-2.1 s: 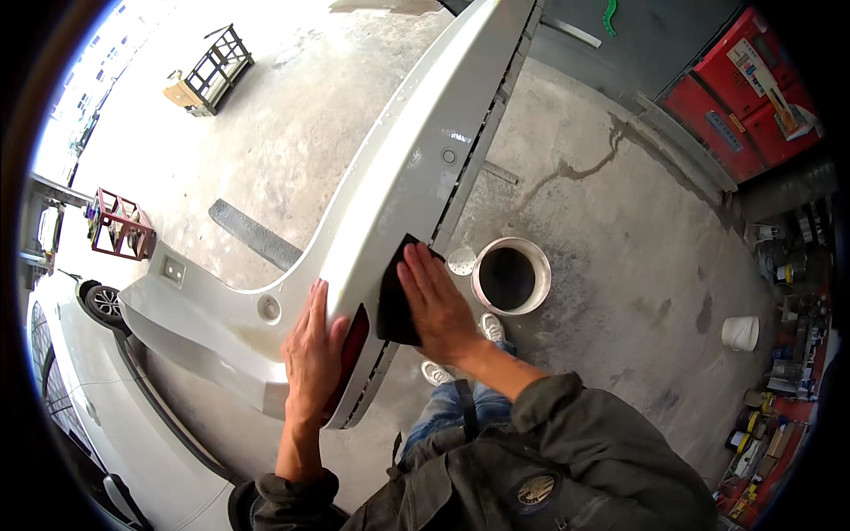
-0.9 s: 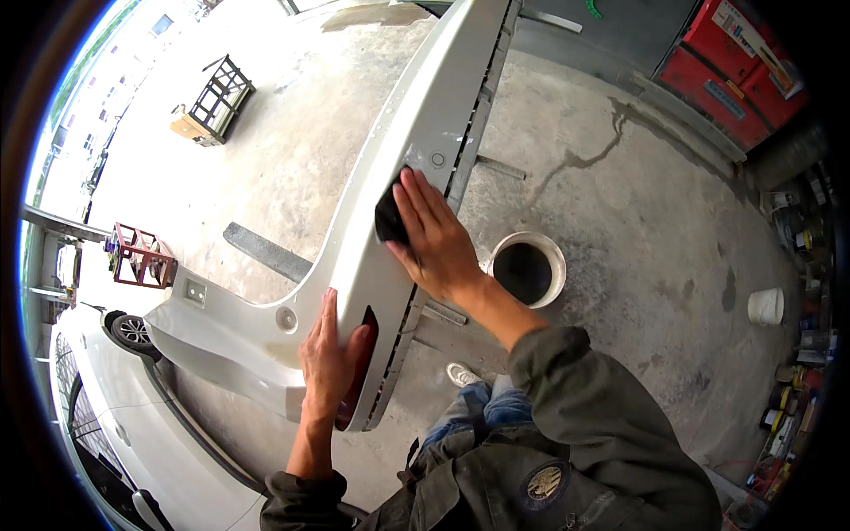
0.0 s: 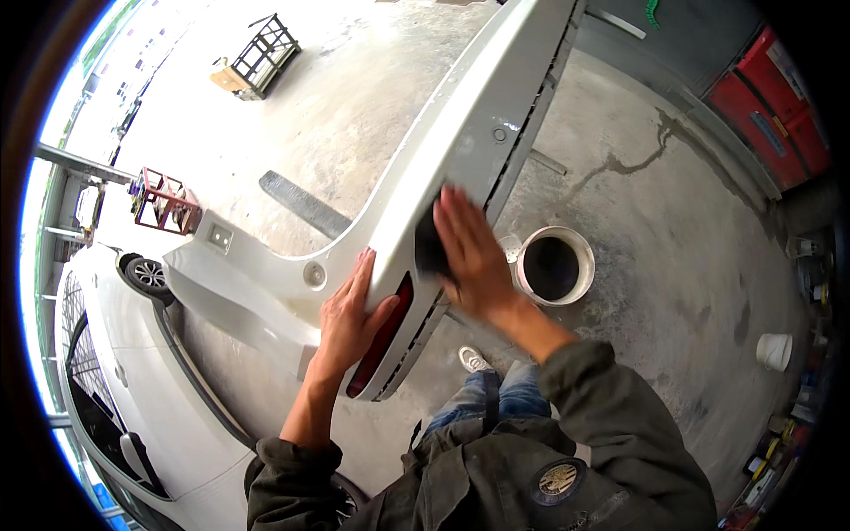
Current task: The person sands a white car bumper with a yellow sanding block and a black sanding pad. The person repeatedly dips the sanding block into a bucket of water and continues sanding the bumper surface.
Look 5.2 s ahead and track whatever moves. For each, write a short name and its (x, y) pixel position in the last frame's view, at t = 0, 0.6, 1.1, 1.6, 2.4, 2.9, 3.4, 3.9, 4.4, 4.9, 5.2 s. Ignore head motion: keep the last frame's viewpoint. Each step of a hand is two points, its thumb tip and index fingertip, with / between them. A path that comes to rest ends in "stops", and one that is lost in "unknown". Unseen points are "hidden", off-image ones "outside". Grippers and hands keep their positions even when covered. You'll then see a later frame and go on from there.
black sandpaper sheet: (434, 239) (446, 261) (448, 314) (498, 232) (422, 356) (418, 374) (471, 257) (474, 112) (503, 77) (498, 71) (448, 156)
left hand: (388, 300)/(368, 251) (391, 285)/(374, 248) (389, 281)/(377, 247) (394, 278)/(376, 250) (401, 232)/(382, 235) (404, 228)/(391, 232) (376, 257)/(379, 251) (398, 268)/(366, 259) (416, 265)/(378, 261) (412, 268)/(374, 272) (395, 219)/(392, 221)
right hand: (436, 270)/(440, 206) (459, 281)/(434, 252) (462, 321)/(429, 298) (511, 235)/(470, 216) (454, 355)/(406, 355) (430, 364)/(387, 370) (491, 253)/(443, 247) (478, 130)/(464, 105) (500, 84)/(486, 74) (498, 77)/(483, 66) (449, 158)/(437, 147)

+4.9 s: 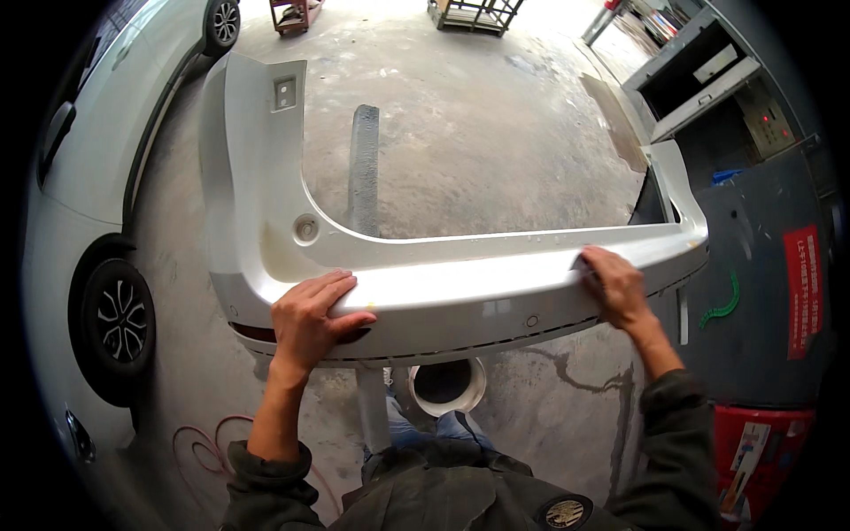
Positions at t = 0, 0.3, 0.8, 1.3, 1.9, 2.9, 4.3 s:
black sandpaper sheet: (586, 269) (489, 287) (555, 280) (630, 255) (622, 253) (574, 244) (630, 269)
left hand: (374, 317)/(347, 283) (405, 275)/(401, 269) (392, 281)/(388, 270) (405, 276)/(404, 270) (411, 279)/(408, 275) (406, 278)/(403, 275) (385, 275)/(383, 268)
right hand: (580, 274)/(583, 253) (488, 289)/(491, 272) (564, 283)/(566, 279) (619, 264)/(621, 251) (625, 264)/(616, 251) (574, 255)/(582, 266) (618, 284)/(628, 256)

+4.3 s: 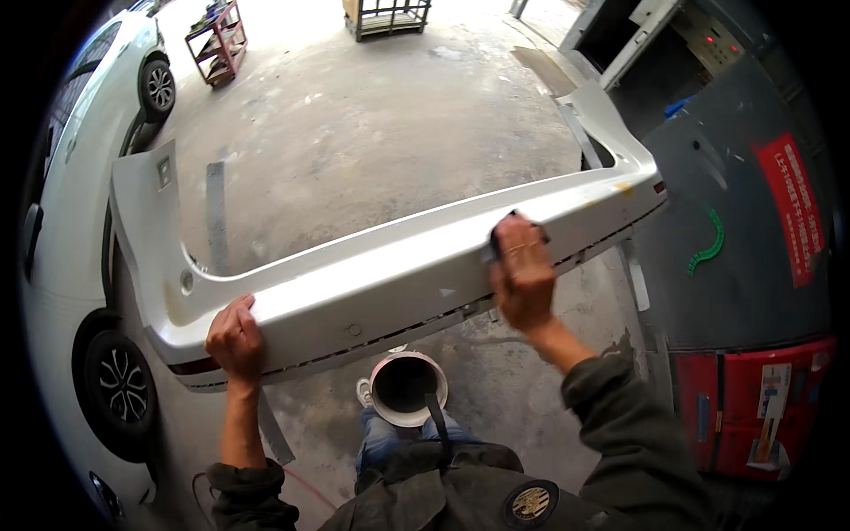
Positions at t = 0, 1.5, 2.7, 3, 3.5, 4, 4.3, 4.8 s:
black sandpaper sheet: (511, 239) (296, 345) (277, 317) (357, 302) (530, 217) (477, 243) (501, 249) (489, 377)
left hand: (239, 310)/(246, 303) (211, 341)/(207, 333) (207, 339)/(207, 330) (204, 342)/(206, 334) (196, 344)/(201, 336) (190, 342)/(194, 336) (188, 342)/(192, 336) (345, 370)/(344, 355)
right hand: (501, 260)/(502, 224) (319, 359)/(275, 313) (289, 339)/(269, 302) (353, 334)/(340, 289) (512, 229)/(517, 221) (476, 258)/(468, 225) (480, 261)/(507, 221) (471, 386)/(471, 372)

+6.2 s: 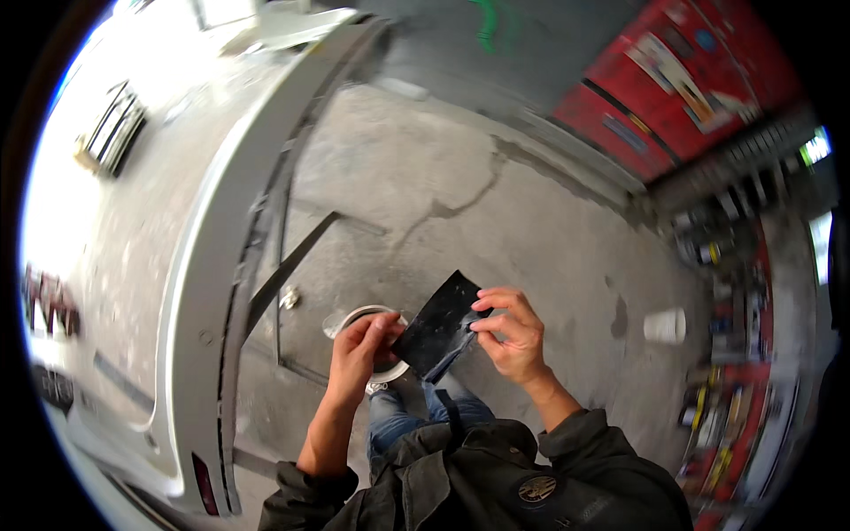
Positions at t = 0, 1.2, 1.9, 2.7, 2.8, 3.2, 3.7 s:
black sandpaper sheet: (440, 327) (639, 361) (708, 343) (724, 302) (725, 294) (721, 282) (729, 255)
left hand: (386, 324)/(394, 315) (631, 366)/(629, 364) (705, 345)/(705, 344) (723, 302)/(722, 303) (724, 297)/(722, 295) (720, 285)/(720, 286) (730, 261)/(726, 256)
right hand: (476, 328)/(476, 329) (583, 509)/(582, 509) (632, 471)/(631, 469) (708, 385)/(704, 386) (706, 380)/(703, 381) (721, 354)/(720, 354) (719, 337)/(718, 337)

